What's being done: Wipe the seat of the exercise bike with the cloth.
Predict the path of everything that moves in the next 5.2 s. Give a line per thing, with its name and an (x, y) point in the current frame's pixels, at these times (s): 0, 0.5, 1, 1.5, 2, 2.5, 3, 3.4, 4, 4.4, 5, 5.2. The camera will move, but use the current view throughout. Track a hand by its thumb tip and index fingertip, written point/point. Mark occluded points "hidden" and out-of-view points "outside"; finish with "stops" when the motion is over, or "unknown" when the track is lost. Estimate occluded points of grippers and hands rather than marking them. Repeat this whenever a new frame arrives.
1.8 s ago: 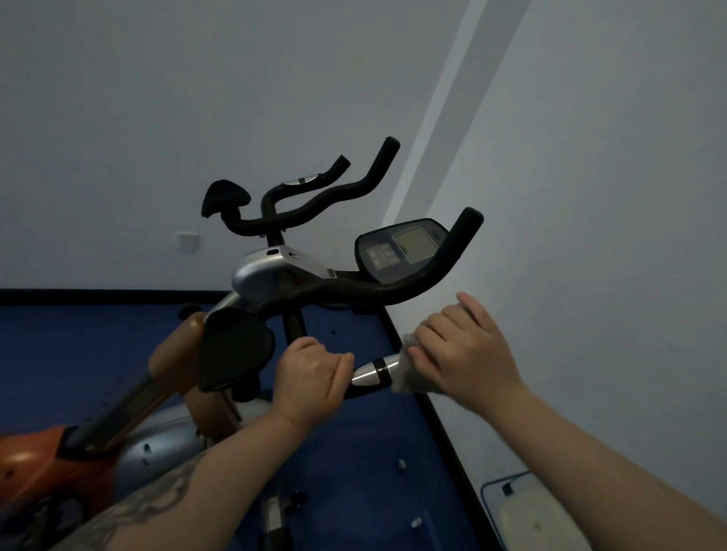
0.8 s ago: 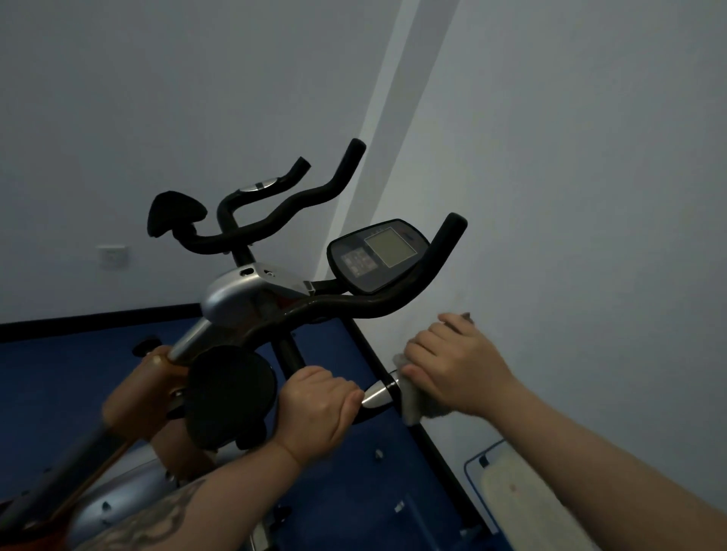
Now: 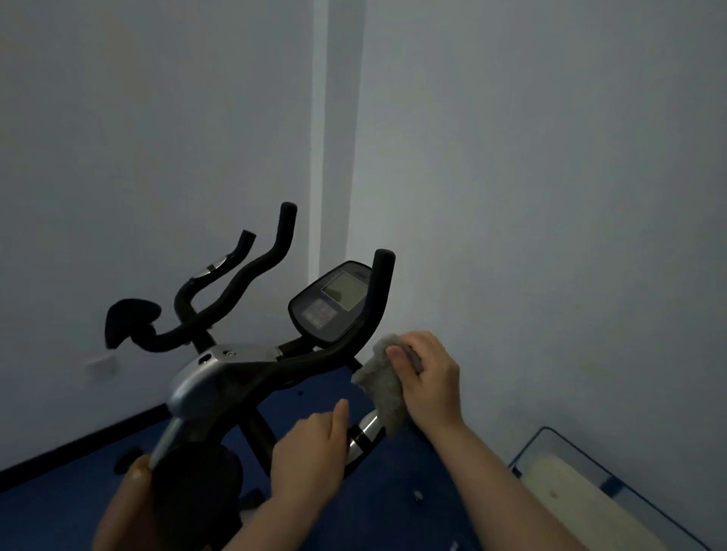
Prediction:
grey cleaning cloth: (383, 378) (397, 357) (397, 390) (391, 385) (386, 392) (359, 427) (383, 398) (397, 371) (395, 387) (430, 356) (300, 466) (293, 475)
left hand: (341, 402)/(338, 427) (336, 404)/(337, 427) (334, 405)/(333, 420) (340, 401)/(333, 453) (316, 426)/(330, 457) (294, 446)/(314, 468) (301, 449)/(311, 463) (295, 447)/(310, 463) (294, 448)/(310, 466) (292, 446)/(309, 434) (273, 455)/(272, 440) (224, 455)/(228, 438)
right hand: (389, 341)/(388, 348) (431, 326)/(409, 333) (423, 373)/(410, 369) (400, 373)/(424, 354) (405, 372)/(409, 360) (374, 408)/(385, 401) (392, 374)/(403, 373) (406, 345)/(419, 344) (395, 360)/(403, 340) (353, 395)/(377, 392) (292, 449)/(301, 429) (284, 467)/(289, 443)

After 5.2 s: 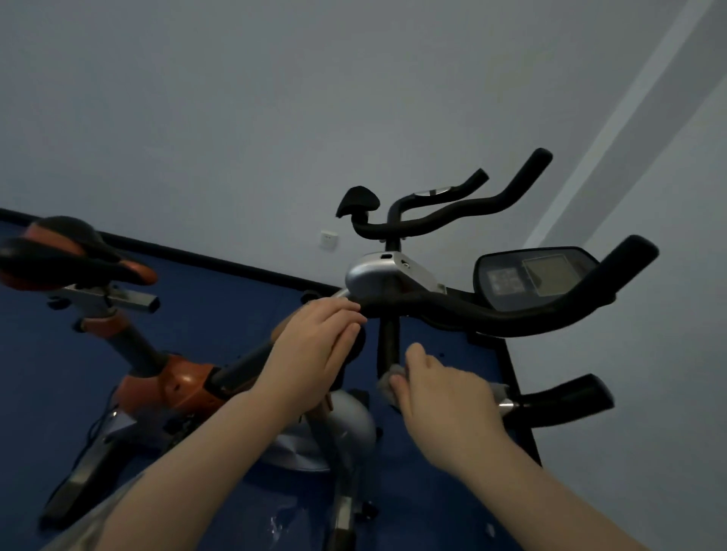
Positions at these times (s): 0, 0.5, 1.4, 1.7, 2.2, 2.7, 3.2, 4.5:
grey cleaning cloth: (392, 384) (385, 328) (393, 339) (399, 348) (419, 305) (381, 300) (364, 306) (369, 307)
left hand: (354, 324)/(364, 317) (355, 306)/(347, 313) (353, 307)/(362, 297) (354, 314)/(367, 298) (353, 312)/(350, 292) (338, 318)/(340, 312) (332, 322)/(334, 317) (332, 326)/(323, 302)
right hand: (388, 371)/(404, 359) (375, 320)/(398, 318) (381, 333)/(403, 326) (381, 343)/(411, 333) (409, 300)/(420, 281) (377, 296)/(375, 278) (336, 292)/(334, 292) (328, 291)/(338, 312)

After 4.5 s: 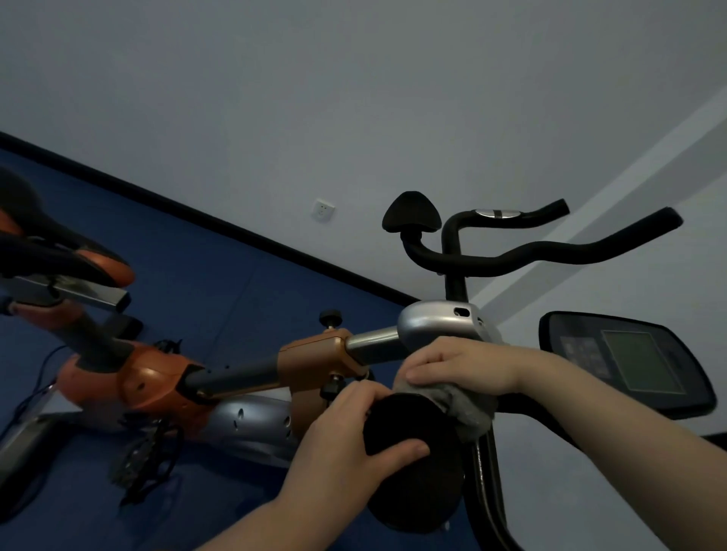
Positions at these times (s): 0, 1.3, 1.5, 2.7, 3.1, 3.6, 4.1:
grey cleaning cloth: (454, 402) (461, 420) (456, 406) (478, 409) (484, 415) (471, 376) (467, 366)
left hand: (430, 457)/(408, 404) (425, 453)/(408, 406) (420, 397)/(432, 400) (436, 397)/(441, 415) (435, 395)/(436, 413) stops
right hand: (399, 368)/(403, 390) (412, 383)/(403, 381) (446, 375)/(433, 361) (470, 370)/(455, 349) (481, 381)/(457, 356) (456, 351)/(475, 351) (472, 341)/(486, 340)

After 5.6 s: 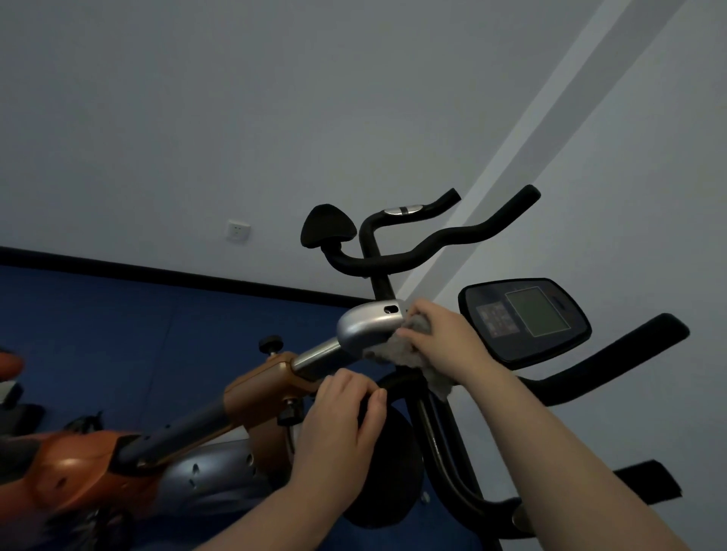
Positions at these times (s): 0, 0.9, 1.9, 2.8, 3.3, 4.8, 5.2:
grey cleaning cloth: (406, 350) (422, 361) (427, 375) (440, 377) (420, 361) (463, 383) (451, 377)
left hand: (383, 395)/(385, 410) (385, 398)/(386, 413) (382, 396)/(385, 413) (390, 387)/(400, 397) (408, 400)/(400, 407) stops
right hand: (397, 331)/(408, 329) (422, 356)/(424, 347) (407, 370)/(403, 350) (446, 335)/(448, 323) (399, 361)/(413, 346) (469, 344)/(467, 345) (462, 345)/(457, 352)

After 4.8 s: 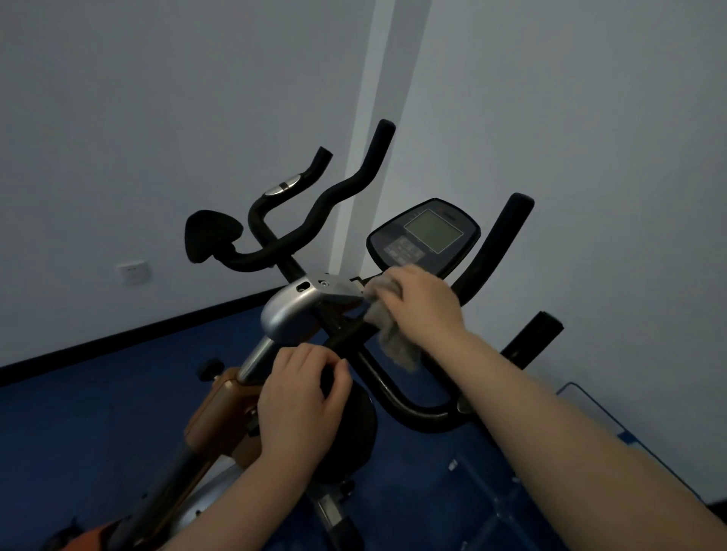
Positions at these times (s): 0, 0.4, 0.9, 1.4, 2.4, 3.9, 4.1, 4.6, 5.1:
grey cleaning cloth: (389, 320) (376, 321) (355, 317) (416, 368) (368, 365) (485, 384) (523, 338) (517, 341) (492, 370)
left hand: (341, 365)/(339, 373) (342, 362)/(339, 374) (342, 362)/(339, 374) (343, 362)/(337, 375) (343, 362)/(337, 373) (397, 367)/(399, 373) (396, 367)/(399, 375) (393, 363)/(396, 371) (394, 360)/(397, 369)
right hand: (379, 286)/(380, 288) (373, 290)/(373, 297) (357, 316)/(349, 313) (406, 336)/(425, 339) (359, 353)/(373, 356) (495, 365)/(493, 352) (531, 313)/(539, 303) (534, 323)/(540, 322) (509, 349)/(511, 350)

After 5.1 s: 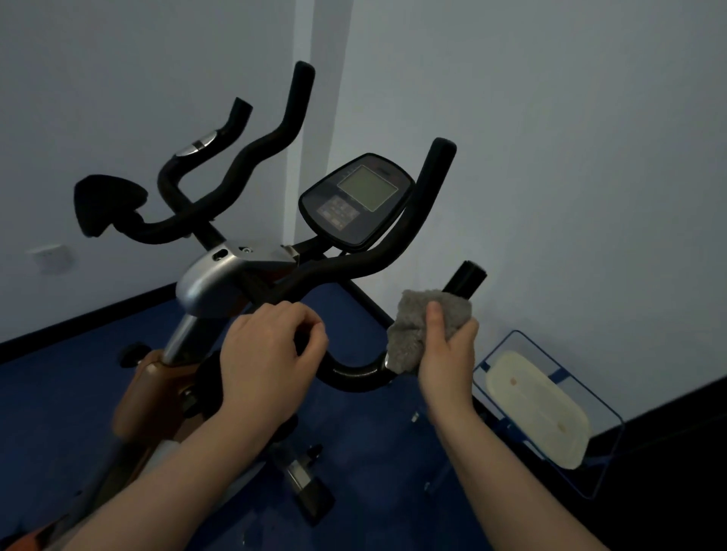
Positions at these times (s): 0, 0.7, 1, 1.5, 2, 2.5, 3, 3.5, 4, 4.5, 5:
grey cleaning cloth: (420, 325) (337, 388) (321, 366) (294, 322) (296, 334) (344, 362) (417, 316) (462, 270) (452, 267) (424, 297) (342, 355)
left hand: (316, 325)/(319, 334) (257, 325)/(252, 330) (237, 332)/(231, 327) (237, 331)/(236, 336) (238, 336)/(235, 343) (239, 335)/(237, 345) (331, 331)/(338, 327) (324, 330)/(333, 326) (323, 330)/(331, 326) (324, 328)/(332, 324) (269, 339)/(284, 330)
right hand: (435, 302)/(439, 303) (336, 351)/(344, 360) (315, 372)/(338, 363) (275, 324)/(304, 322) (286, 343)/(305, 335) (338, 392)/(342, 368) (428, 316)/(428, 294) (444, 273)/(496, 243) (491, 250)/(464, 270) (420, 294)/(435, 285) (339, 349)/(356, 359)

